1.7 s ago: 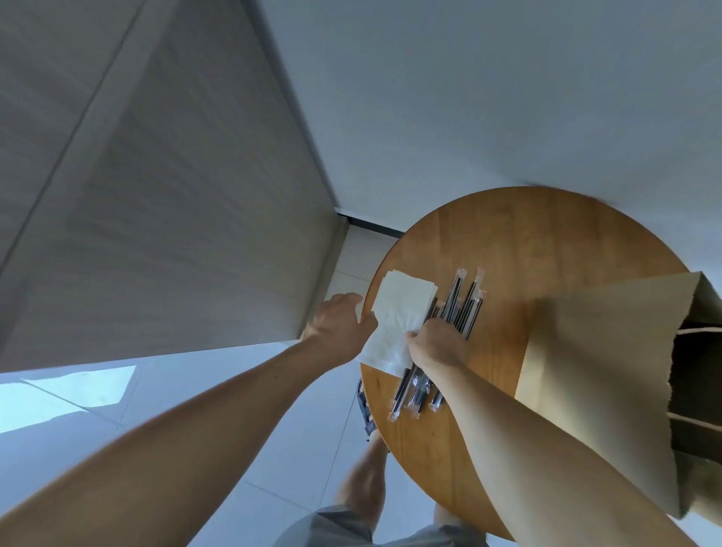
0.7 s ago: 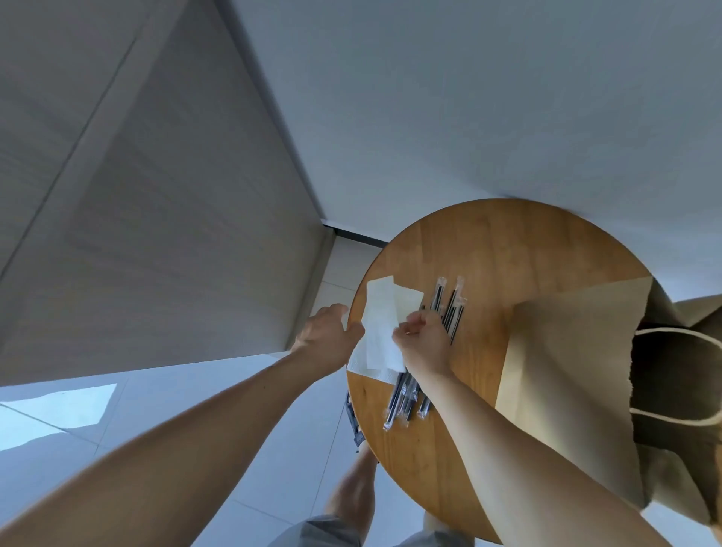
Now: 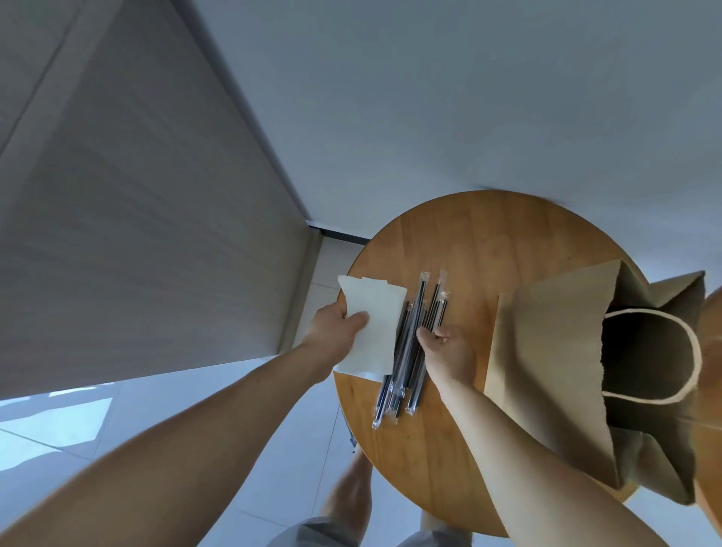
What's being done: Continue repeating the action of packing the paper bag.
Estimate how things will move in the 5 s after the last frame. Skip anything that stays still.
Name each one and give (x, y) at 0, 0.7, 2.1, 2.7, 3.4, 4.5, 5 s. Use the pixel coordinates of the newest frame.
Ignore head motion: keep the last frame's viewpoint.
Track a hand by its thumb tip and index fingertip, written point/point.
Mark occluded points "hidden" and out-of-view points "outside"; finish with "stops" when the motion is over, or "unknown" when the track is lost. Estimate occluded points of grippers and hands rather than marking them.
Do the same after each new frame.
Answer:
brown paper bag: (592, 378) (592, 378) (592, 378) (578, 382) (590, 372) (584, 378) (578, 373)
white paper napkin: (368, 327) (375, 330) outside (664, 254) (558, 367) (644, 381) hidden
wrapped black straw: (428, 352) (427, 356) outside (672, 274) (573, 373) (629, 403) hidden
left hand: (363, 311)/(363, 310) (367, 317)/(370, 320) (660, 329)/(643, 259) (553, 328)/(547, 358) (550, 347)/(537, 368) (654, 424)/(595, 334) (639, 396)/(611, 409)
right hand: (422, 326)/(433, 332) (421, 344)/(426, 353) outside (678, 265)/(674, 254) (572, 360)/(565, 358) (708, 346)/(654, 358) (677, 376)/(643, 348)

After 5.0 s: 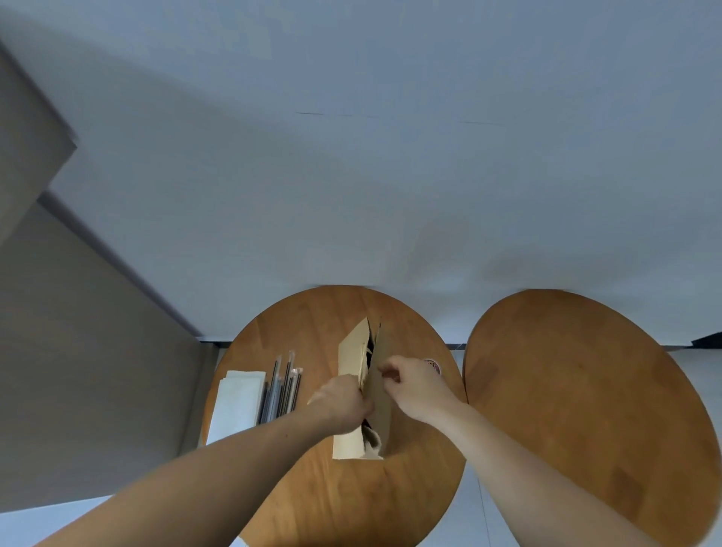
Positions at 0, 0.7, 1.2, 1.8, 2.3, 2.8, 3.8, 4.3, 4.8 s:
brown paper bag: (362, 397) (368, 412) (369, 408) (389, 394) (385, 384) (383, 388) (388, 392) (380, 398) (375, 400)
red paper clip: hidden hidden hidden hidden hidden hidden (426, 356) (398, 326) (393, 331)
left hand: (370, 396)/(358, 409) (342, 400)/(333, 401) (341, 393)/(336, 393) (374, 377)/(360, 388) (366, 368)/(376, 376) (368, 370)/(363, 378) (371, 375)/(369, 384) (365, 377)/(357, 386) (365, 373)/(353, 384)
right hand: (386, 377)/(375, 367) (384, 381)/(398, 391) (384, 384)/(391, 392) (441, 355)/(441, 362) (431, 367)/(438, 373) (430, 368)/(434, 374) (425, 352)/(428, 357) (401, 330)/(407, 332) (392, 334)/(389, 321)

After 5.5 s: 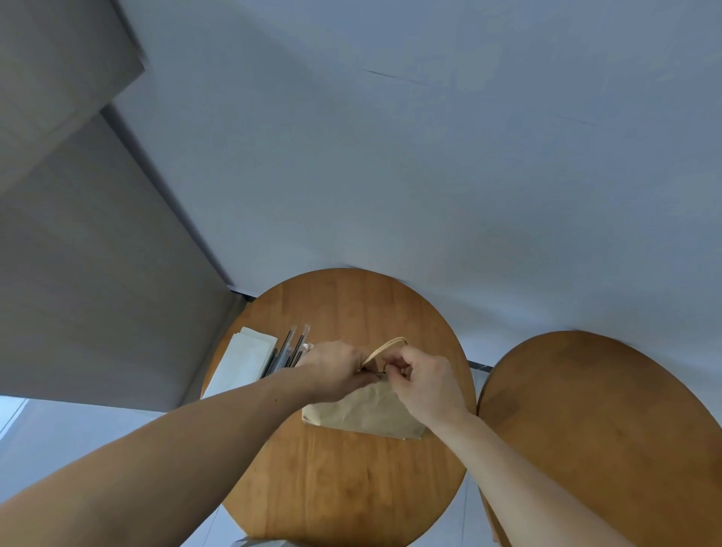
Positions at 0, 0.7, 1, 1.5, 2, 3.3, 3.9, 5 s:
brown paper bag: (368, 404) (365, 403) (364, 404) (367, 403) (371, 405) (360, 392) outside outside
red paper clip: (384, 371) (379, 367) (379, 369) (380, 379) hidden (376, 342) hidden outside
left hand: (377, 373)/(369, 377) (376, 368)/(375, 371) (375, 373)/(369, 377) (375, 370)/(357, 380) (383, 374)/(354, 383) (299, 356)/(304, 366) unknown
right hand: (390, 365)/(380, 360) (383, 361)/(376, 359) (383, 361)/(378, 363) (382, 369)/(385, 376) (381, 376)/(394, 382) (423, 357)/(427, 366) outside outside

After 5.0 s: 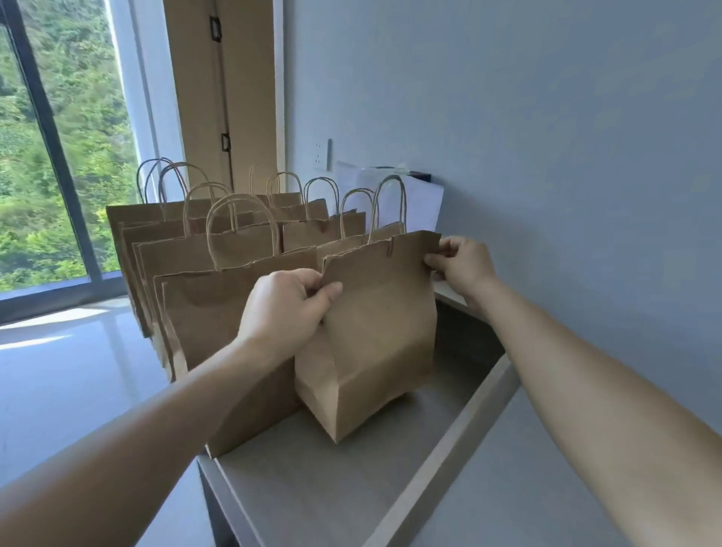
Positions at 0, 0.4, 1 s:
brown paper bag: (372, 333) (387, 333) (395, 334)
red paper clip: (390, 247) (408, 265) (417, 266)
left hand: (338, 282)/(327, 304) (365, 304)/(343, 321) (373, 297)/(358, 311)
right hand: (426, 261)/(427, 254) (438, 264)/(438, 257) (443, 262)/(454, 258)

